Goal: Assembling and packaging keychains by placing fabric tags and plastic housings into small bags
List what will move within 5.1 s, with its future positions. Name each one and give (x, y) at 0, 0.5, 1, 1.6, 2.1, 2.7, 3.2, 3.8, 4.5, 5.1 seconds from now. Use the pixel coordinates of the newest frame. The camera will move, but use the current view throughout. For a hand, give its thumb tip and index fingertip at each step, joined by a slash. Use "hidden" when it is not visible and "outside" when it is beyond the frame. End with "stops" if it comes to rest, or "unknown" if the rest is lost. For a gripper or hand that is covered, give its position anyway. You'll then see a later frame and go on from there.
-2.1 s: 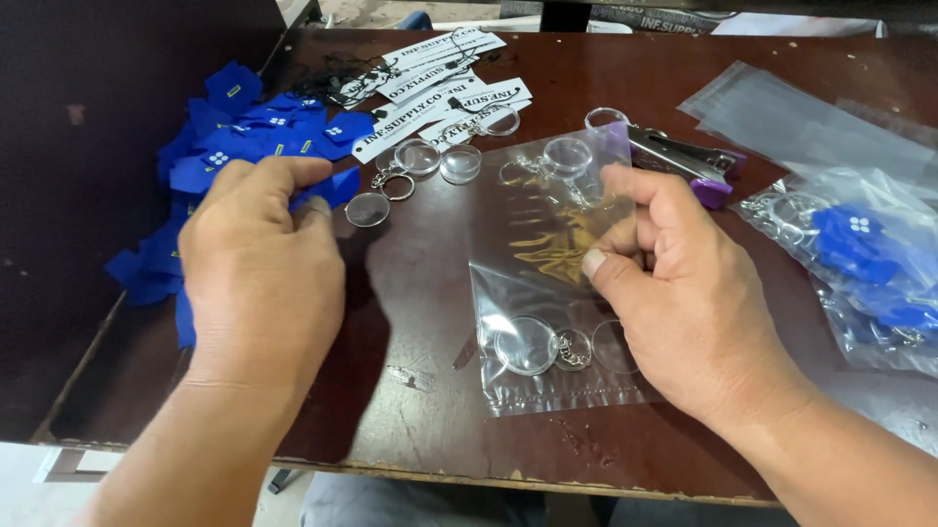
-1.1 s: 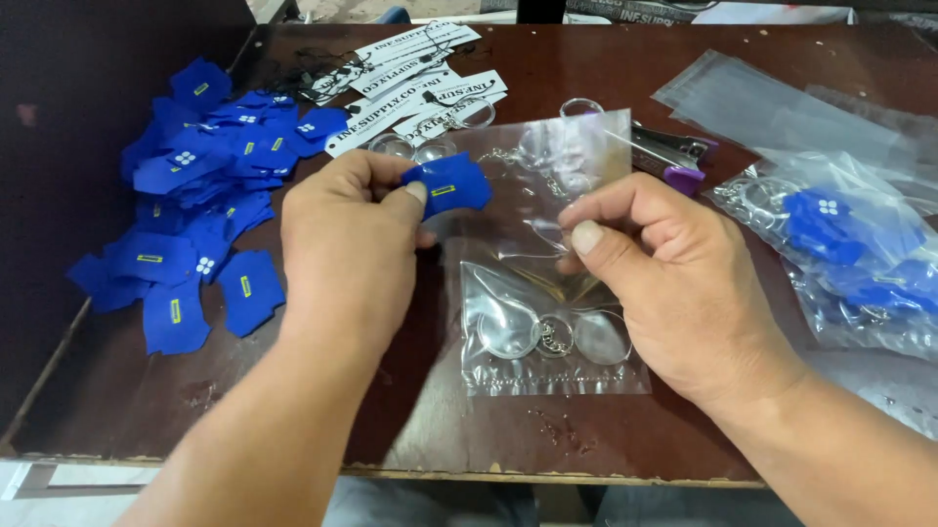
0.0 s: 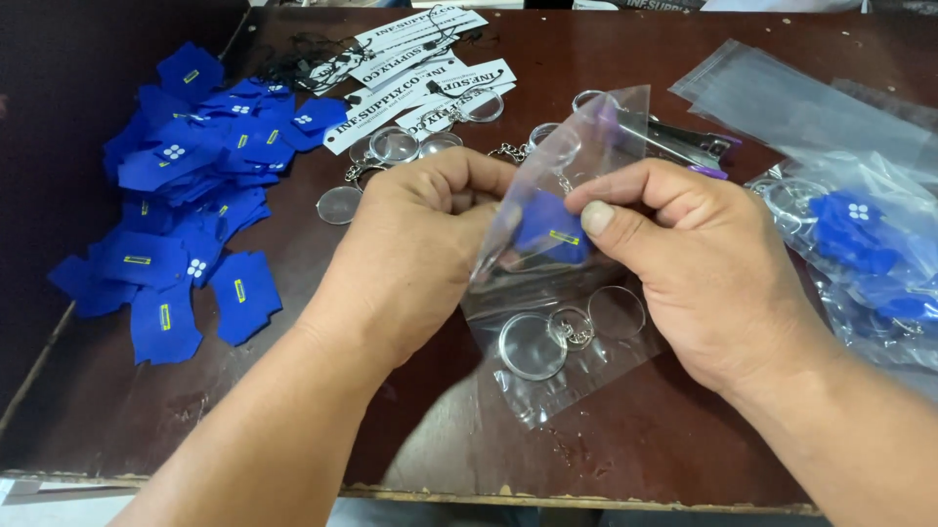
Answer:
clear plastic bag with keychain housing: (564, 278) (566, 286) (561, 244) (550, 241) (553, 246) (552, 255) (560, 266) (558, 267) (555, 279) (558, 278)
blue fabric tag with yellow label: (554, 231) (577, 253) (591, 216) (627, 208) (653, 207) (653, 194) (652, 184) (656, 175) (705, 37) (587, 100)
left hand: (524, 212)/(540, 200) (535, 216)/(543, 206) (502, 183)/(510, 196) (496, 180)/(495, 201) (505, 177)/(507, 202) (495, 177)/(500, 202) (510, 202)/(506, 202) (509, 206)/(501, 209) (504, 204)/(505, 216) (504, 204)/(507, 225)
right hand: (583, 215)/(563, 203) (581, 222)/(556, 197) (611, 193)/(589, 178) (630, 198)/(634, 149) (660, 170)/(673, 159) (663, 172)/(675, 162) (674, 173)/(678, 178) (651, 187)/(668, 175) (726, 58)/(746, 42) (612, 107)/(631, 102)

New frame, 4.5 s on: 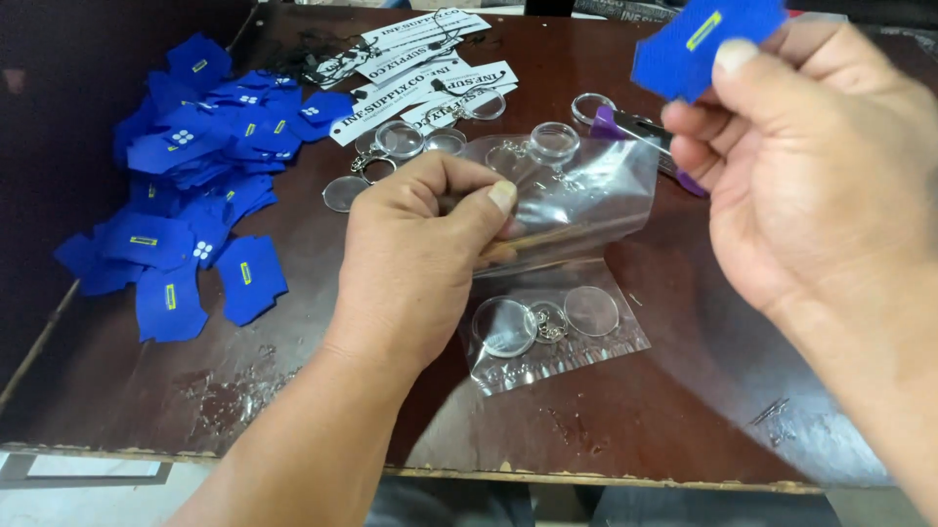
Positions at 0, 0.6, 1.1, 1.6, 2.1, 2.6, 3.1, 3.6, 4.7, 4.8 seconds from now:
blue fabric tag with yellow label: (703, 35) (592, 91) (610, 55) (599, 76) (615, 109) (590, 118) (583, 112) (596, 144) (615, 170) (615, 170)
left hand: (509, 191)/(510, 201) (509, 191)/(512, 210) (508, 193)/(511, 199) (512, 202)/(511, 206) (513, 206)/(512, 210) (517, 210)/(515, 218) (522, 211)/(518, 214) (525, 213)/(522, 211) (521, 212)/(524, 218) (521, 212)/(524, 218)
right hand: (722, 56)/(741, 41) (616, 98)/(634, 93) (636, 56)/(649, 57) (620, 81)/(647, 84) (634, 116)/(654, 119) (610, 118)/(623, 119) (602, 112)/(617, 106) (609, 145)/(625, 147) (629, 169)/(636, 177) (630, 169)/(634, 174)

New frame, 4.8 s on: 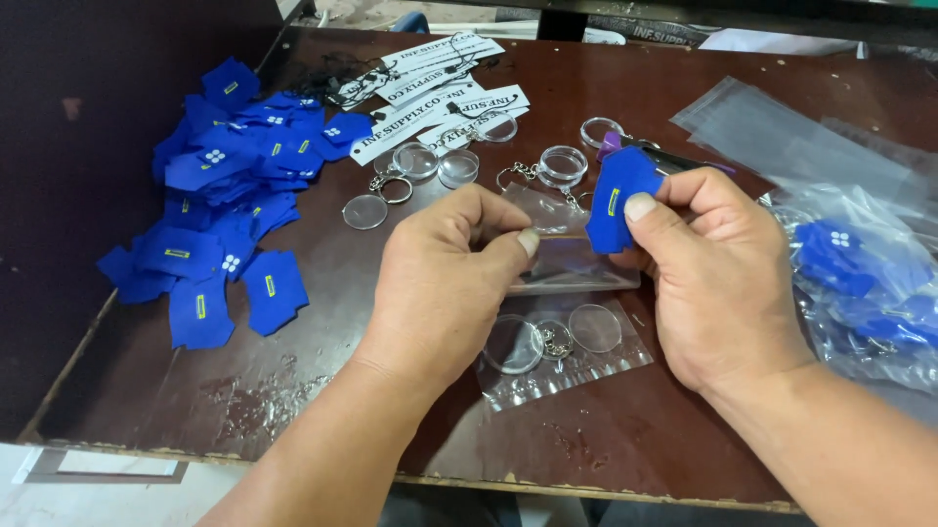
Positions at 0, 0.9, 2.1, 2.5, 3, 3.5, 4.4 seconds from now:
blue fabric tag with yellow label: (619, 201) (628, 201) (629, 207) (628, 209) (635, 140) (598, 176) (618, 190)
right hand: (632, 200)/(636, 205) (644, 203)/(652, 207) (647, 208)/(656, 210) (645, 211)/(654, 208) (657, 144)/(665, 147) (616, 177)/(619, 179) (632, 192)/(642, 191)

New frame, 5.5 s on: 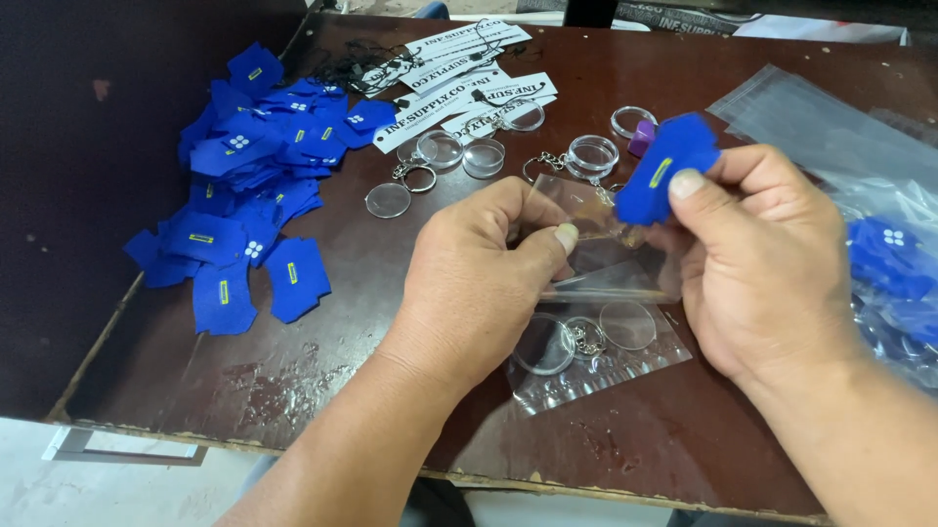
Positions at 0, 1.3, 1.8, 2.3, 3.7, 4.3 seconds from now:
blue fabric tag with yellow label: (663, 171) (652, 180) (665, 166) (689, 156) (653, 183) (675, 102)
left hand: (565, 237)/(563, 250) (560, 233)/(571, 246) (558, 234)/(573, 239) (562, 241)/(568, 245) (555, 230)/(567, 238) (547, 215)/(552, 224)
right hand: (678, 178)/(694, 171) (656, 187)/(666, 175) (677, 175)/(677, 167) (696, 167)/(699, 157) (653, 187)/(663, 177) (687, 109)/(695, 105)

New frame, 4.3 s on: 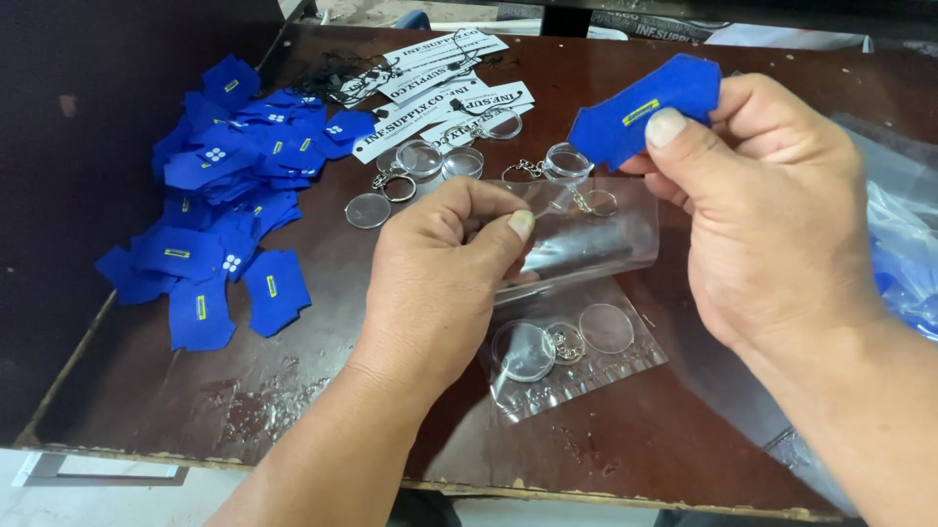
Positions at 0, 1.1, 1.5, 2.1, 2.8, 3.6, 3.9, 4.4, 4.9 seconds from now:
clear plastic bag with keychain housing: (576, 293) (577, 306) (583, 314) (582, 310) (580, 312) (576, 307) (580, 311) (585, 315) (587, 327)
blue fabric tag with yellow label: (642, 111) (586, 169) (631, 184) (630, 176) (620, 191) (613, 224) (615, 227) (614, 238) (619, 239)
left hand: (524, 222)/(529, 232) (529, 237)/(546, 234) (543, 248)/(554, 253) (541, 248)/(557, 248) (538, 241)/(558, 243) (541, 230)/(547, 248) (550, 246)/(556, 259) (551, 255)/(564, 255) (566, 269)/(569, 266)
right hand: (653, 118)/(661, 114) (589, 183)/(587, 163) (624, 201)/(642, 197) (624, 198)/(627, 173) (624, 211)/(627, 193) (621, 236)/(614, 229) (626, 236)/(617, 235) (628, 242)/(618, 241) (620, 250)/(618, 247)

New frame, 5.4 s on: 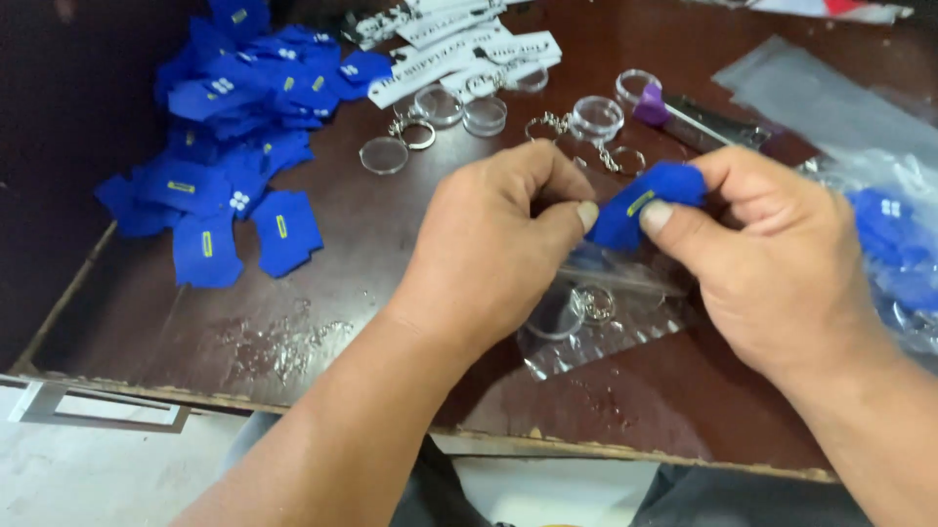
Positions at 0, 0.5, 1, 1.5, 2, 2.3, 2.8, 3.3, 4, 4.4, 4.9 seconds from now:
clear plastic bag with keychain housing: (604, 281) (607, 269) (618, 258) (617, 247) stops
blue fabric tag with yellow label: (643, 203) (662, 189) (679, 149) (697, 67) (653, 119) (657, 109) (618, 158) (661, 73) (666, 91) (650, 95) (650, 110)
left hand: (580, 212)/(577, 222) (593, 210)/(591, 213) (580, 189)/(575, 209) (567, 175)/(569, 197) (573, 189)/(570, 194) (572, 188)/(567, 195) (570, 179)/(568, 189) (571, 181)/(566, 191) (563, 173)/(564, 184) (571, 159)/(569, 185) (562, 165)/(565, 192)
right hand: (650, 213)/(645, 207) (664, 198)/(666, 191) (676, 160)/(670, 149) (702, 74)/(702, 68) (652, 133)/(651, 113) (664, 119)/(652, 108) (630, 149)/(621, 176) (672, 78)/(672, 78) (667, 107)/(672, 114) (655, 114)/(657, 113) (657, 126)/(656, 128)

